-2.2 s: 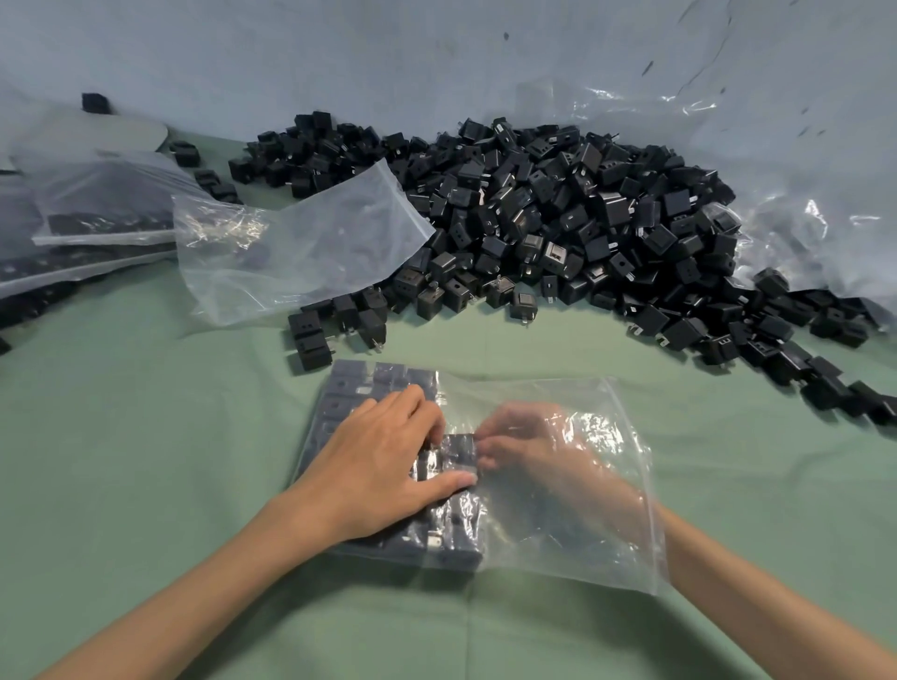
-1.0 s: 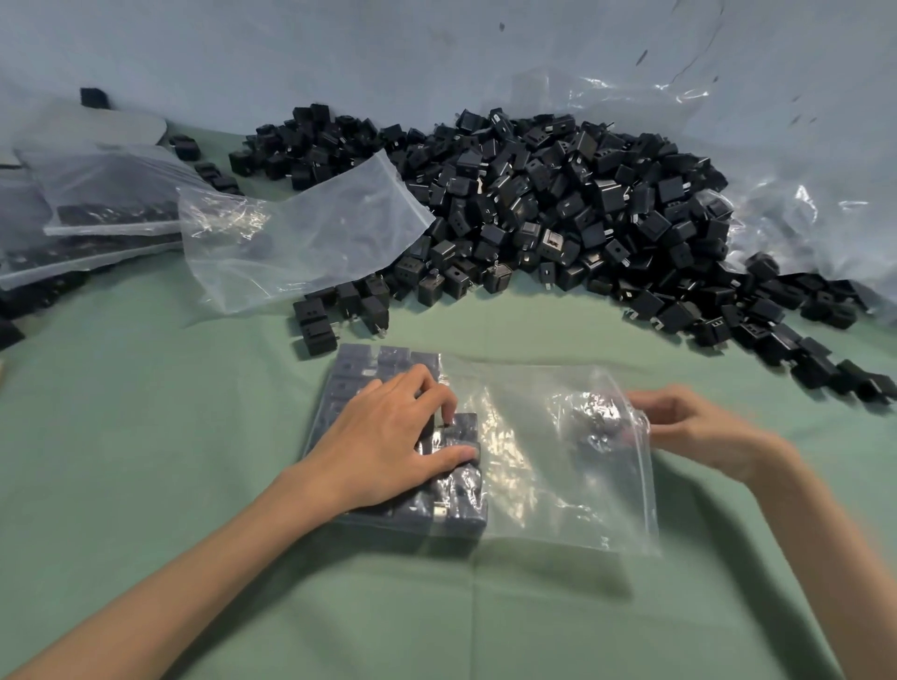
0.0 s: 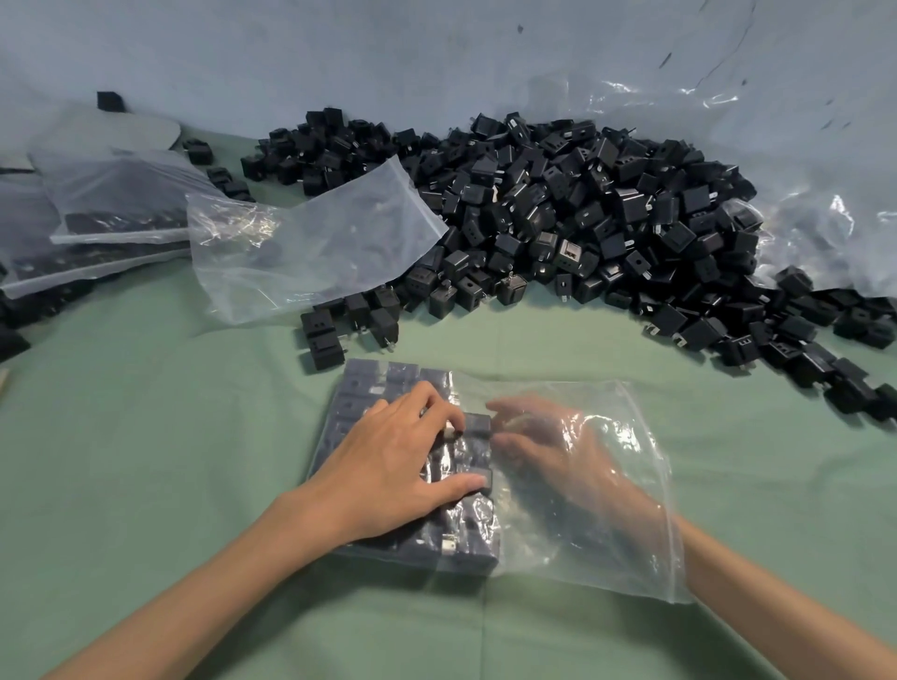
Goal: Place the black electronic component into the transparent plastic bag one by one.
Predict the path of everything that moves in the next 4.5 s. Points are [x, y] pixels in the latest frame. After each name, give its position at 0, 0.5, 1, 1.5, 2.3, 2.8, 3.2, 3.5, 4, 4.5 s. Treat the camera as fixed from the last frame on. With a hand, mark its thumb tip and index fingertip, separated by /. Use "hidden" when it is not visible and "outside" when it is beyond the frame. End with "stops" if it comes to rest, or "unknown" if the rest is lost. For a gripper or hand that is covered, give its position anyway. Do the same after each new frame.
black plug adapter: [442, 300] [442, 300] [446, 301] [677, 439] [478, 409] stops
black plug adapter: [510, 289] [510, 289] [510, 289] [510, 289] [510, 289] [510, 289] [510, 289] [534, 294] [677, 426] [535, 427]
left hand: [490, 480]/[464, 430] [477, 457]/[471, 410] [476, 454]/[470, 415] [475, 456]/[474, 406] [475, 458]/[474, 407] [477, 454]/[479, 397] stops
right hand: [482, 464]/[482, 435] [628, 432]/[598, 442] [462, 307]/[469, 284] [669, 432]/[656, 416] [500, 399]/[476, 387] [511, 440]/[490, 403] [533, 291]/[509, 272] [536, 304]/[537, 273] [647, 427]/[643, 413] [517, 440]/[511, 413]

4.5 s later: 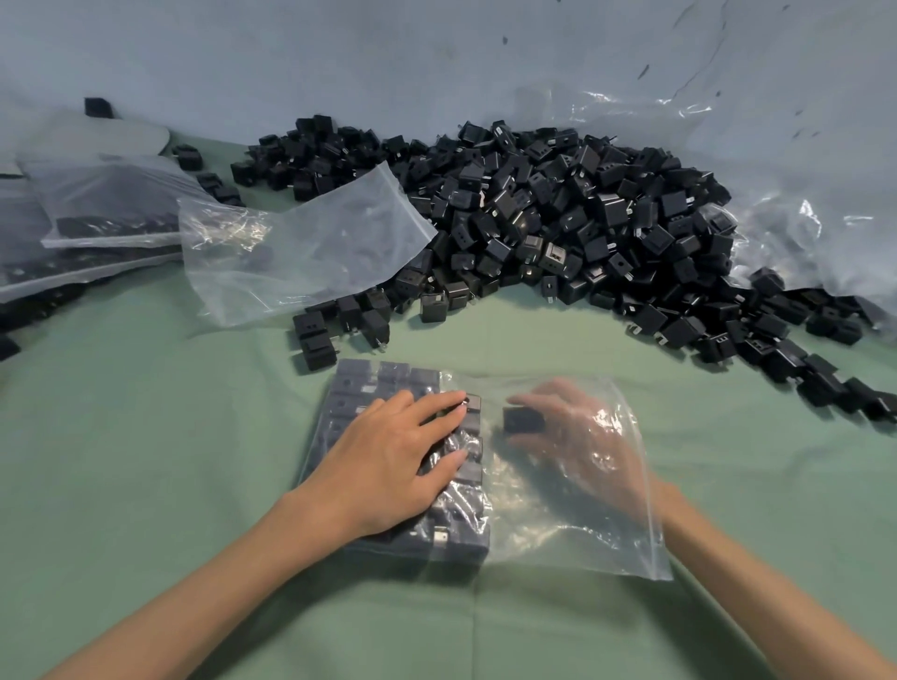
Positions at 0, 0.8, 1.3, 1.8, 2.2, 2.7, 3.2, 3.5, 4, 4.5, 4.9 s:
black plug adapter: [523, 421] [478, 390] [474, 384] [484, 385] [483, 385] [479, 386] [476, 387] [475, 384] [465, 380] hidden hidden
left hand: [466, 450]/[469, 397] [465, 450]/[464, 408] [484, 394]/[481, 351] [477, 394]/[487, 359] [474, 399]/[481, 365] [481, 401]/[491, 363] [481, 400]/[490, 361] [483, 406]/[491, 362] [428, 371]/[460, 357] [480, 406]/[480, 352] [482, 405]/[480, 352]
right hand: [506, 435]/[500, 410] [463, 403]/[450, 395] [499, 404]/[488, 372] [496, 418]/[490, 373] [494, 415]/[485, 372] [473, 406]/[449, 373] [463, 402]/[458, 384] [475, 445]/[468, 390] [481, 415]/[464, 379] [478, 395]/[496, 366] [444, 542]/[452, 406]

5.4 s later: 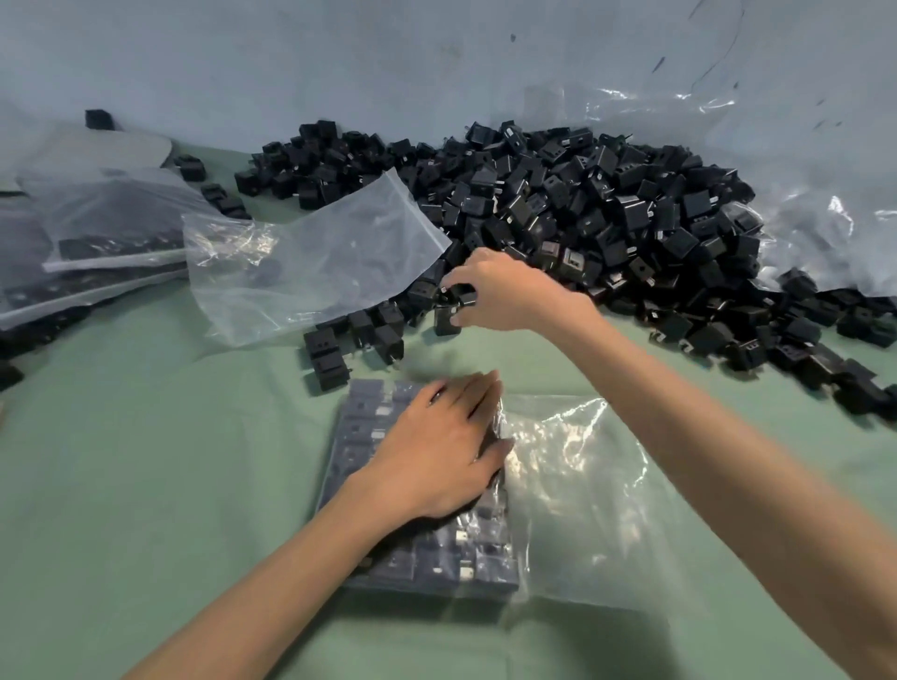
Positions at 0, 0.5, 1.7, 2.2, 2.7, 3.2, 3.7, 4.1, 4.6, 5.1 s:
black plug adapter: [462, 296] [501, 352] [550, 537] [540, 569] [547, 579] stops
black plug adapter: [447, 320] [447, 320] [447, 320] [447, 320] [447, 320] [447, 320] [491, 333] [730, 523] [603, 542] [586, 545]
left hand: [509, 434]/[498, 370] [510, 436]/[502, 370] [509, 434]/[501, 371] [511, 433]/[500, 366] [575, 523]/[552, 414] [588, 546]/[555, 414] [534, 488]/[549, 405] [541, 526]/[554, 413] [534, 454]/[532, 396] [535, 456]/[534, 399]
right hand: [456, 317]/[447, 286] [519, 362]/[519, 343] [569, 531]/[550, 508] [557, 563]/[534, 551] [566, 577]/[568, 587] [642, 485]/[614, 491] [491, 333]/[477, 329] [692, 486]/[679, 477] [584, 525]/[561, 499] [587, 511]/[569, 518]

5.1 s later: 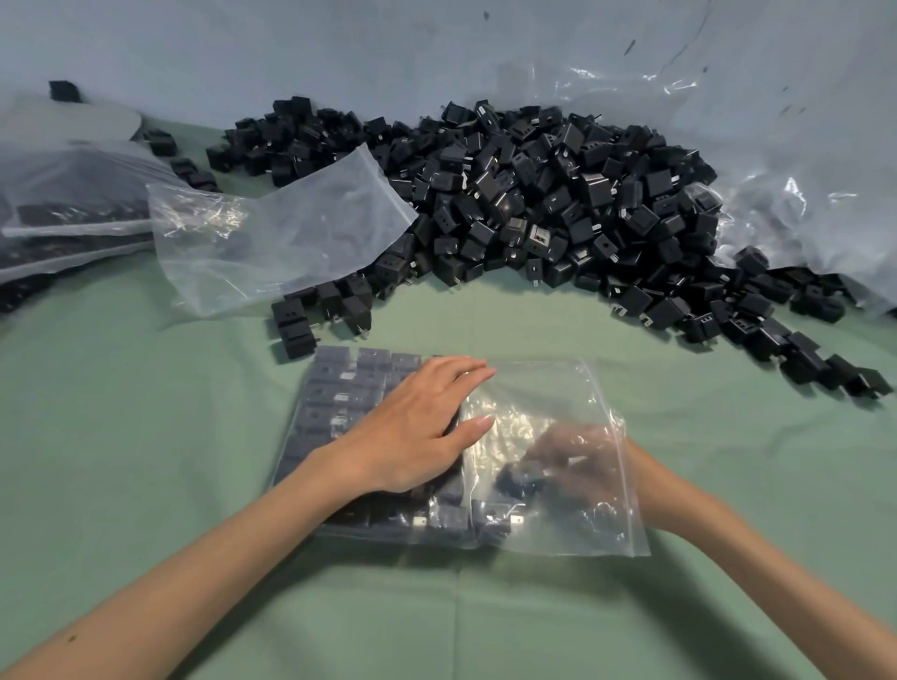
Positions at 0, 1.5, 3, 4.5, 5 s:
black plug adapter: [519, 481] [492, 499] [486, 496] stops
black plug adapter: hidden hidden [638, 355] [483, 470] [483, 470]
left hand: [489, 415]/[493, 365] [507, 467]/[500, 380] [508, 472]/[504, 380] [499, 446]/[494, 361] [499, 447]/[494, 364]
right hand: [541, 470]/[521, 473] [505, 490]/[486, 471] [616, 363]/[607, 341] [634, 280]/[620, 271] [514, 302]/[528, 288]

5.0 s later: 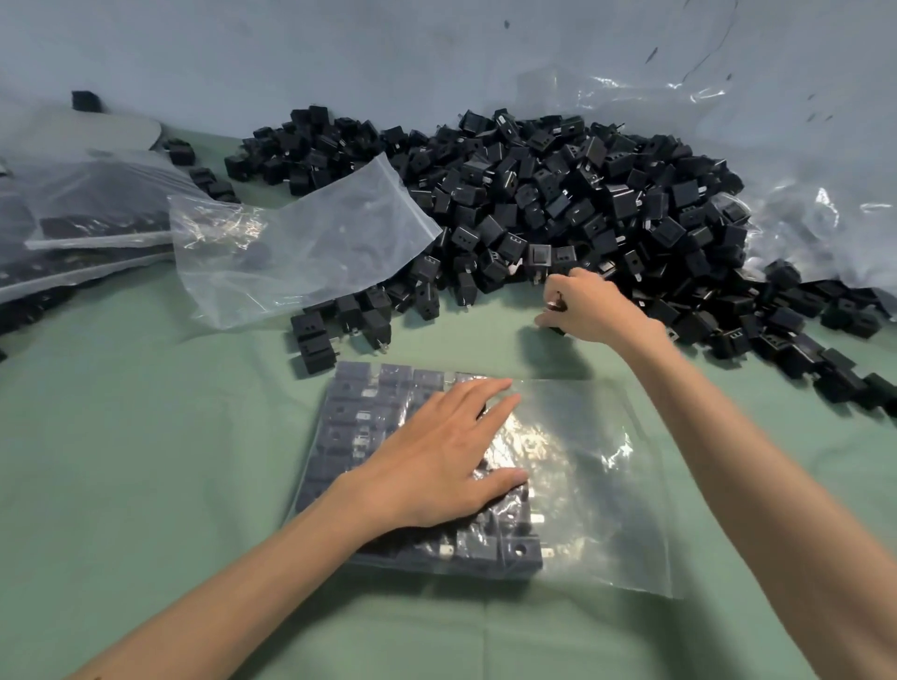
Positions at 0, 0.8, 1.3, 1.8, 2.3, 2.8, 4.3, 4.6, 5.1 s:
black plug adapter: [558, 301] [543, 450] [509, 453] [510, 459] [510, 459] [510, 459] hidden hidden hidden
black plug adapter: [534, 326] [534, 326] [534, 326] [534, 326] [573, 336] [606, 446] [516, 423] [510, 436] [509, 435]
left hand: [527, 471]/[520, 382] [529, 477]/[520, 374] [530, 477]/[519, 376] [516, 450]/[516, 379] [517, 452]/[517, 379] [520, 453]/[517, 375] stops
right hand: [535, 315]/[550, 301] [540, 456]/[544, 426] [517, 463]/[500, 417] [663, 395]/[645, 400] [560, 343]/[564, 329] [614, 464]/[576, 433] [531, 419]/[511, 400] [531, 431]/[504, 428] [637, 287]/[624, 293]

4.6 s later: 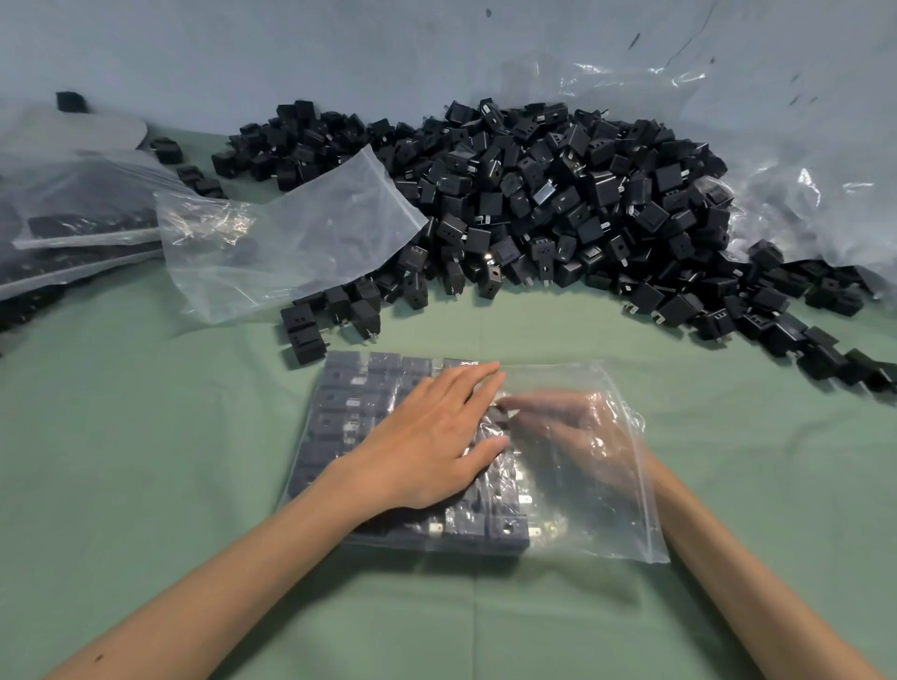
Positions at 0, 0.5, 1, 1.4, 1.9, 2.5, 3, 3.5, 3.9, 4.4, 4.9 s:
black plug adapter: [489, 282] [489, 282] [540, 286] [632, 411] [589, 418] [510, 392] [495, 394] [494, 392] hidden hidden hidden
black plug adapter: hidden hidden hidden hidden hidden hidden hidden hidden [505, 275] [639, 434] [524, 402]
right hand: [515, 412]/[490, 410] [619, 270]/[607, 277] [527, 298]/[546, 282] [616, 435]/[631, 409] [599, 437]/[593, 437] [531, 382]/[509, 364] [506, 382]/[488, 386] [645, 305]/[626, 311] [497, 289]/[510, 255] [620, 441]/[614, 428] [530, 395]/[525, 385]

